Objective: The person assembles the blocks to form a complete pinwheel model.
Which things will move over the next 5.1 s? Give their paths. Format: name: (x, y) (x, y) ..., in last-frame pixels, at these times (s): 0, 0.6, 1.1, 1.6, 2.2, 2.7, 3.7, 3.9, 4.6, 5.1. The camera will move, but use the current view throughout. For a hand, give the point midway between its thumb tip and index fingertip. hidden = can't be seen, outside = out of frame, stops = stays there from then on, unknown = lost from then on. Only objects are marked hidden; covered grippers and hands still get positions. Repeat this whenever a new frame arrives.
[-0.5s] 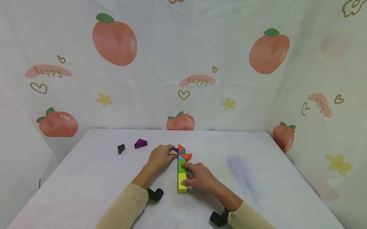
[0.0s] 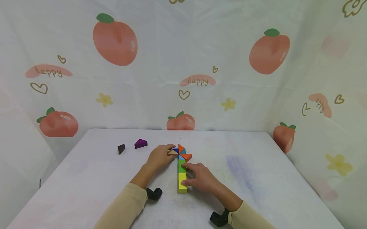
black triangular block: (121, 148) (121, 148) (121, 148) (121, 148) (121, 148) (122, 149) (120, 149) (120, 149) (129, 144) (136, 142)
left hand: (174, 153) (164, 145) (156, 144) (142, 144) (130, 146) (125, 148) (121, 151) (122, 149) (130, 145) (138, 143)

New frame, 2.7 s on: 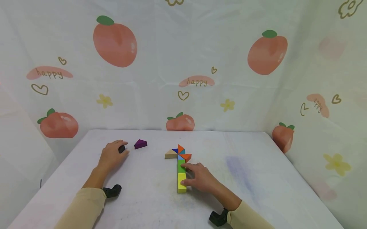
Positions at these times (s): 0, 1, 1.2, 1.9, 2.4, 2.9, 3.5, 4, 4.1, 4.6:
black triangular block: (122, 149) (119, 149) (120, 149) (129, 144) (136, 143) (144, 144) (152, 149) (157, 154) (157, 155) (163, 159)
left hand: (125, 148) (121, 151) (122, 150) (130, 145) (138, 144) (146, 146) (154, 151) (158, 156) (159, 157) (164, 162)

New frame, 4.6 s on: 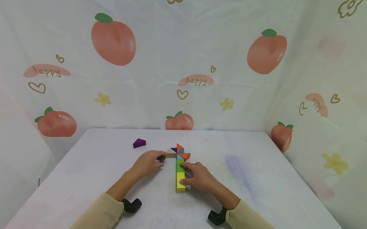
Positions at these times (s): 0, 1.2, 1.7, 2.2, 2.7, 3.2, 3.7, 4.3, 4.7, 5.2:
black triangular block: (162, 158) (165, 162) (165, 162) (166, 162) (167, 161) (167, 160) (170, 159) (173, 157) stops
left hand: (163, 162) (162, 164) (162, 166) (165, 165) (165, 164) (166, 163) (168, 162) (170, 161) (170, 160) (163, 151)

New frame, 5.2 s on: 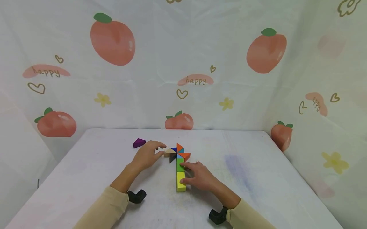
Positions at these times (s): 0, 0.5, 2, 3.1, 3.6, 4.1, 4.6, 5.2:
purple triangular block: (139, 142) hidden (140, 143) (140, 142) (141, 142) (144, 140) (149, 136) (158, 140)
left hand: (163, 151) (155, 147) (136, 143) (136, 141) (137, 142) (140, 139) (146, 136) (155, 140)

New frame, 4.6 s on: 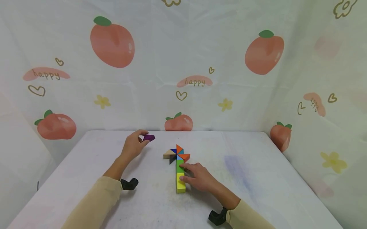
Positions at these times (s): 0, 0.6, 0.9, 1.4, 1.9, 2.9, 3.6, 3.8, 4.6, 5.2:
purple triangular block: (149, 137) (158, 141) (160, 145) (163, 154) (166, 163) (168, 167) (172, 165) (173, 164) stops
left hand: (146, 137) (155, 141) (159, 145) (162, 154) (164, 163) (165, 170) (171, 169) (172, 168) stops

